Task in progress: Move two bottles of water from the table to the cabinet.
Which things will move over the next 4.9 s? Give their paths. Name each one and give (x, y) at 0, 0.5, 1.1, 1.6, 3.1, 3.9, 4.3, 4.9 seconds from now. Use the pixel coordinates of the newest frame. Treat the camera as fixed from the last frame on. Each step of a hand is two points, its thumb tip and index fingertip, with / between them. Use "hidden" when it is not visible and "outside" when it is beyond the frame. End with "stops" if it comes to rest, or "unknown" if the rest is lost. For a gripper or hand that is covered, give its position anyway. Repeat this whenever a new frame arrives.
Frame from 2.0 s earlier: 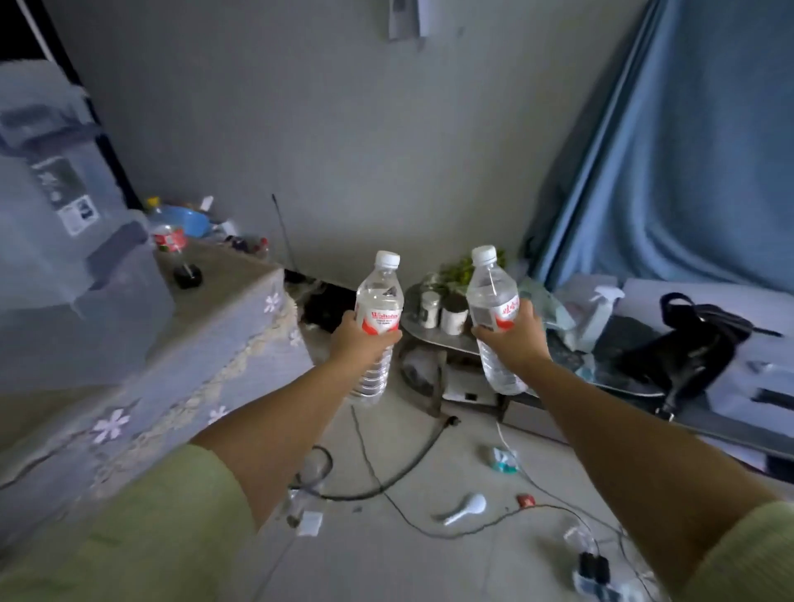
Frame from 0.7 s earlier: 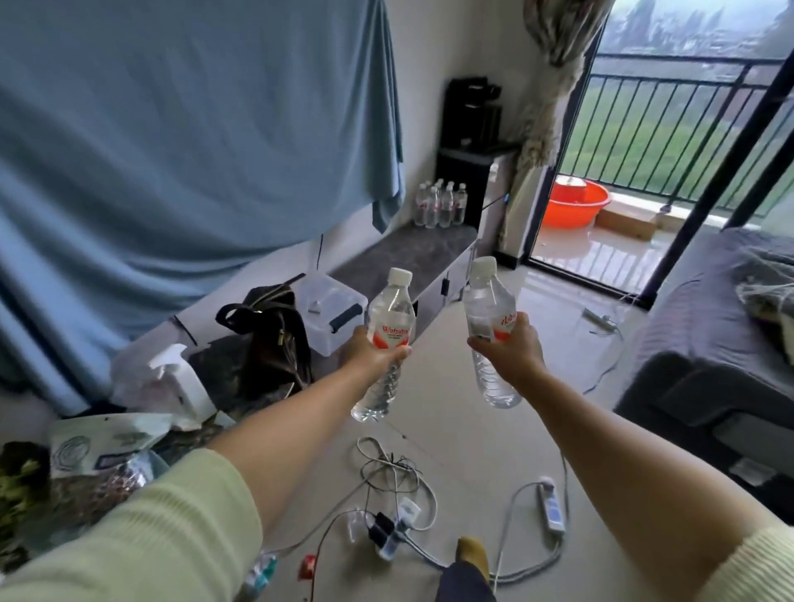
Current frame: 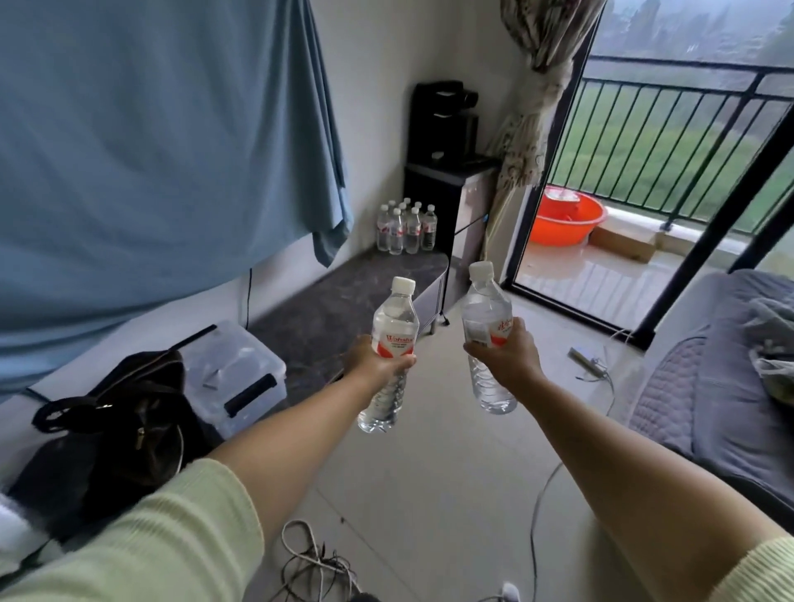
clear water bottle with red label: (391, 354) (404, 254) (421, 211) (432, 210) (411, 231) (420, 216) (420, 216) hidden
clear water bottle with red label: (489, 338) (473, 251) (471, 210) (470, 203) (427, 230) (435, 215) (435, 215) hidden
left hand: (417, 358)/(396, 354) (421, 264)/(411, 259) (430, 224)/(418, 221) (439, 222)/(425, 224) (419, 239)/(400, 243) (406, 148)/(395, 146) (380, 141)/(366, 139) (377, 201)/(359, 207)
right hand: (464, 344)/(494, 328) (457, 263)/(476, 254) (459, 222)/(472, 219) (462, 219)/(468, 211) (423, 239)/(431, 235) (420, 152)/(420, 158) (387, 144)/(383, 147) (368, 200)/(352, 205)

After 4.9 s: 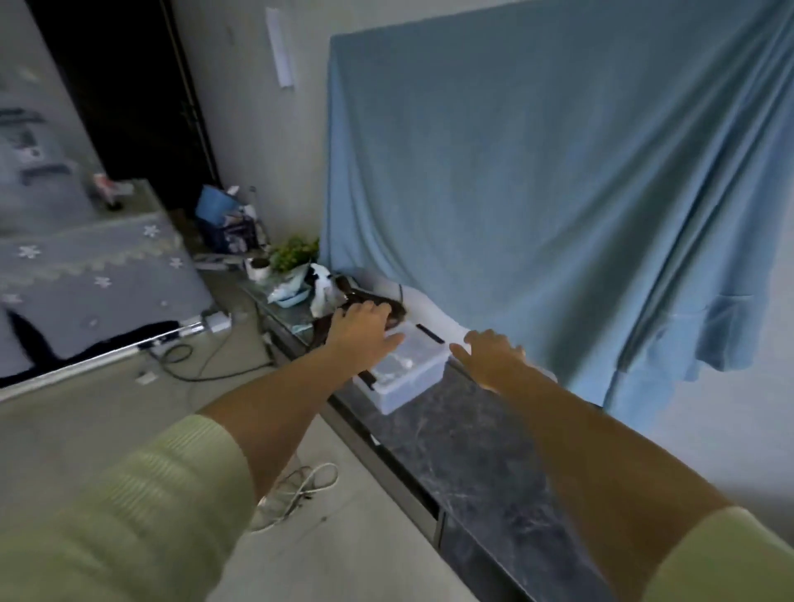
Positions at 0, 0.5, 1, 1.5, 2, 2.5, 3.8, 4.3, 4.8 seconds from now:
left hand: (403, 333)/(386, 315) (247, 346)/(222, 331) (138, 382)/(100, 382) outside outside outside outside outside outside
right hand: (454, 344)/(468, 341) (304, 336)/(318, 334) (187, 359)/(199, 352) (42, 350)/(59, 343) outside outside outside outside outside

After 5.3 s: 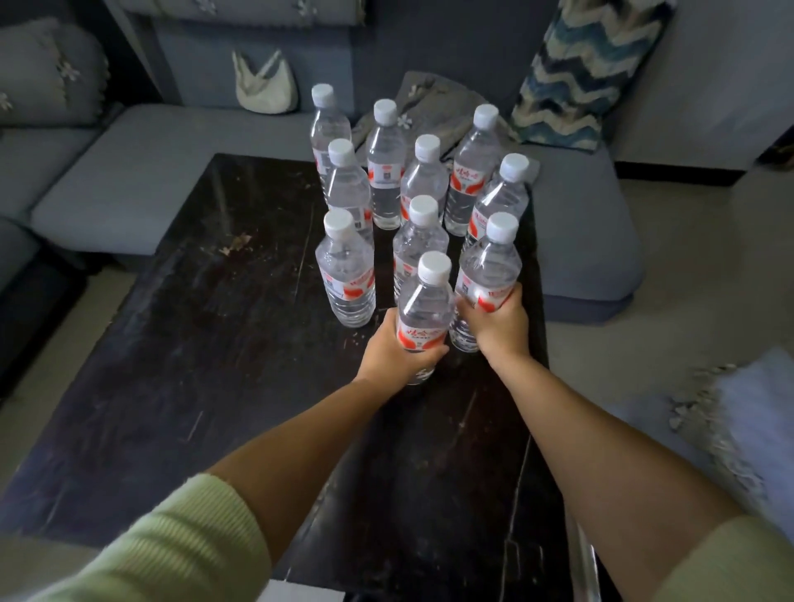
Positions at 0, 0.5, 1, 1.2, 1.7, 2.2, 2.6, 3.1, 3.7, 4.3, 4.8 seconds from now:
clear water bottle with red label: (423, 319) (460, 330) (620, 422) (718, 582) outside hidden hidden hidden hidden hidden hidden
clear water bottle with red label: (485, 283) (573, 340) (785, 573) outside hidden hidden hidden hidden hidden hidden hidden
left hand: (443, 354)/(415, 317) (477, 365)/(447, 324) (616, 477)/(604, 410) outside/(704, 585) outside unknown
right hand: (453, 297)/(489, 283) (541, 346)/(576, 333) (724, 545)/(792, 572) outside unknown

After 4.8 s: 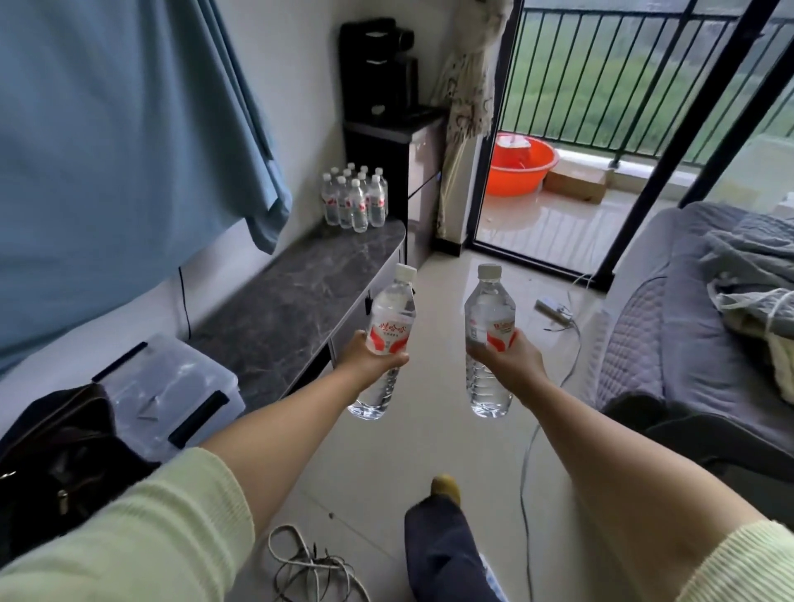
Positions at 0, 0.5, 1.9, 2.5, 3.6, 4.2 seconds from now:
clear water bottle with red label: (386, 341) (419, 244) (325, 212) (325, 215) (326, 169) (326, 169)
clear water bottle with red label: (489, 341) (498, 217) (355, 189) (343, 203) (341, 194) (341, 194)
left hand: (409, 356)/(396, 347) (437, 251)/(428, 245) (336, 210)/(322, 211) (334, 212)/(324, 213) (333, 160)/(318, 161) (327, 98)/(317, 91)
right hand: (467, 344)/(484, 337) (480, 230)/(488, 231) (352, 207)/(361, 206) (342, 222)/(354, 216) (363, 166)/(374, 168) (354, 103)/(359, 99)

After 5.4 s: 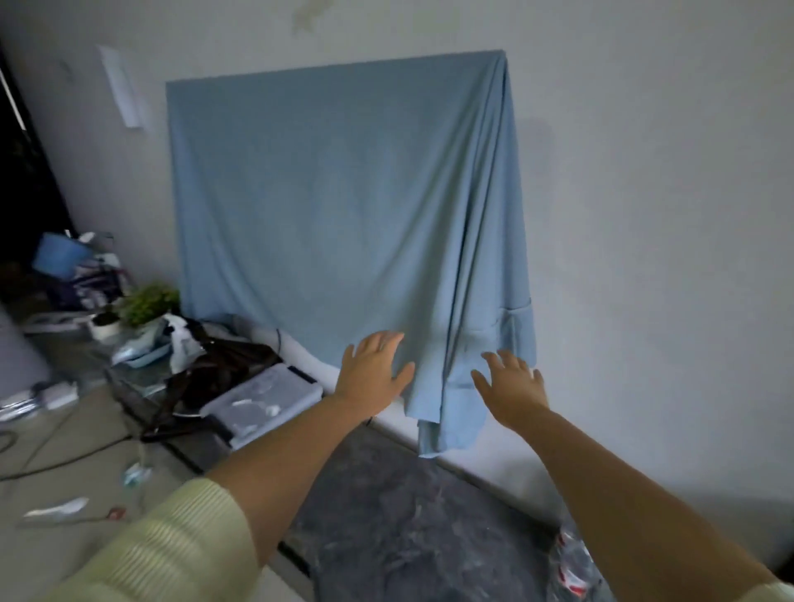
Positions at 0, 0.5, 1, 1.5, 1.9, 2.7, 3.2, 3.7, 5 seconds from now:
left hand: (410, 360)/(399, 328) outside outside outside outside outside outside outside unknown
right hand: (476, 369)/(484, 350) (143, 470)/(165, 436) outside outside outside outside outside outside outside

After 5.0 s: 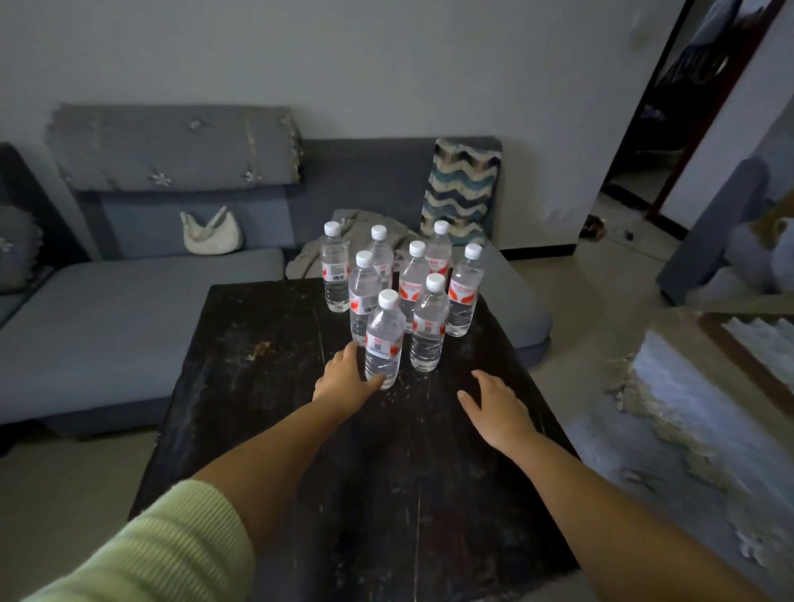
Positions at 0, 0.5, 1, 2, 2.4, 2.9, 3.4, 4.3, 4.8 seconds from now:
clear water bottle with red label: (383, 340) (386, 334) (388, 330) (506, 387) outside outside hidden hidden hidden
clear water bottle with red label: (429, 324) (431, 322) (424, 319) (637, 450) outside hidden hidden hidden hidden
left hand: (386, 375)/(357, 341) (407, 351)/(372, 322) (408, 340)/(377, 327) (526, 407)/(515, 394) outside outside unknown
right hand: (460, 388)/(473, 368) (422, 355)/(438, 318) (409, 338)/(421, 319) (607, 441)/(636, 438) outside unknown

